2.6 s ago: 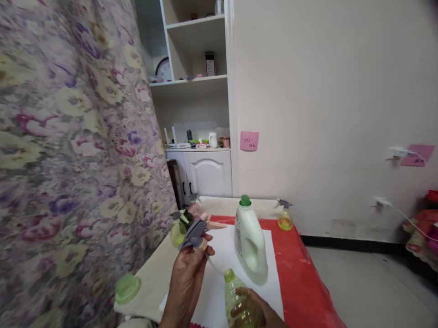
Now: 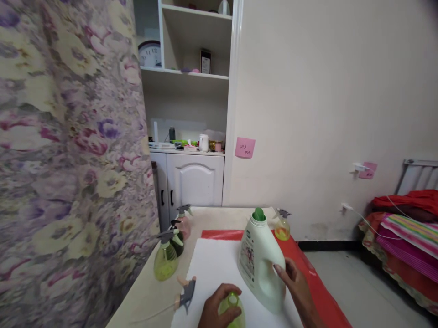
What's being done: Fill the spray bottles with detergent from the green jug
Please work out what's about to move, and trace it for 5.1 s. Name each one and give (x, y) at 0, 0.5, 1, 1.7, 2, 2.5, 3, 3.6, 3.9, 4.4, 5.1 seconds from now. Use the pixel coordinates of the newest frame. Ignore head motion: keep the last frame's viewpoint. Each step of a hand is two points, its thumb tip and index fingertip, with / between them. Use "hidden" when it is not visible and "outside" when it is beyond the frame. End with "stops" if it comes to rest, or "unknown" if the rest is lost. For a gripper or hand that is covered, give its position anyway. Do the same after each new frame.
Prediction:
pale green detergent jug: (261, 264) (259, 253) (268, 261) (276, 294) (274, 293) (275, 292) (275, 289) stops
right hand: (277, 265)/(275, 262) (274, 256)/(278, 279) (281, 256)/(291, 276) (303, 316)/(311, 313) (301, 313)/(309, 309) (301, 311)/(310, 307) (302, 307)/(308, 303) (302, 307)/(307, 300) (301, 307)/(308, 300) (301, 307)/(308, 299) (301, 305)/(309, 297)

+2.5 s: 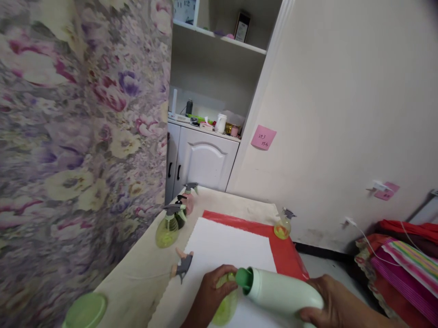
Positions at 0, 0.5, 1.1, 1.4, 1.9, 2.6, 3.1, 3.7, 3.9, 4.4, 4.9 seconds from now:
right hand: (301, 315)/(309, 313) (302, 312)/(308, 309) (303, 313)/(307, 306) (303, 312)/(309, 307) (303, 312)/(310, 306) stops

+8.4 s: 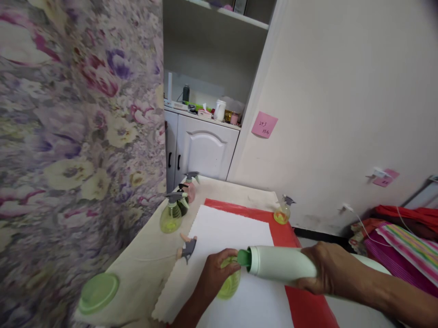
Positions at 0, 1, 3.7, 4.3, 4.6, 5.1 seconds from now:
yellow-green translucent spray bottle: (229, 279) (230, 279) hidden (233, 271) (261, 287) (257, 292)
pale green detergent jug: (289, 266) (290, 266) (243, 213) stops
right hand: (299, 283)/(305, 276) (301, 283)/(305, 276) (263, 215)/(260, 220) (271, 284)/(268, 270) (259, 316)/(256, 263) (257, 322)/(255, 270)

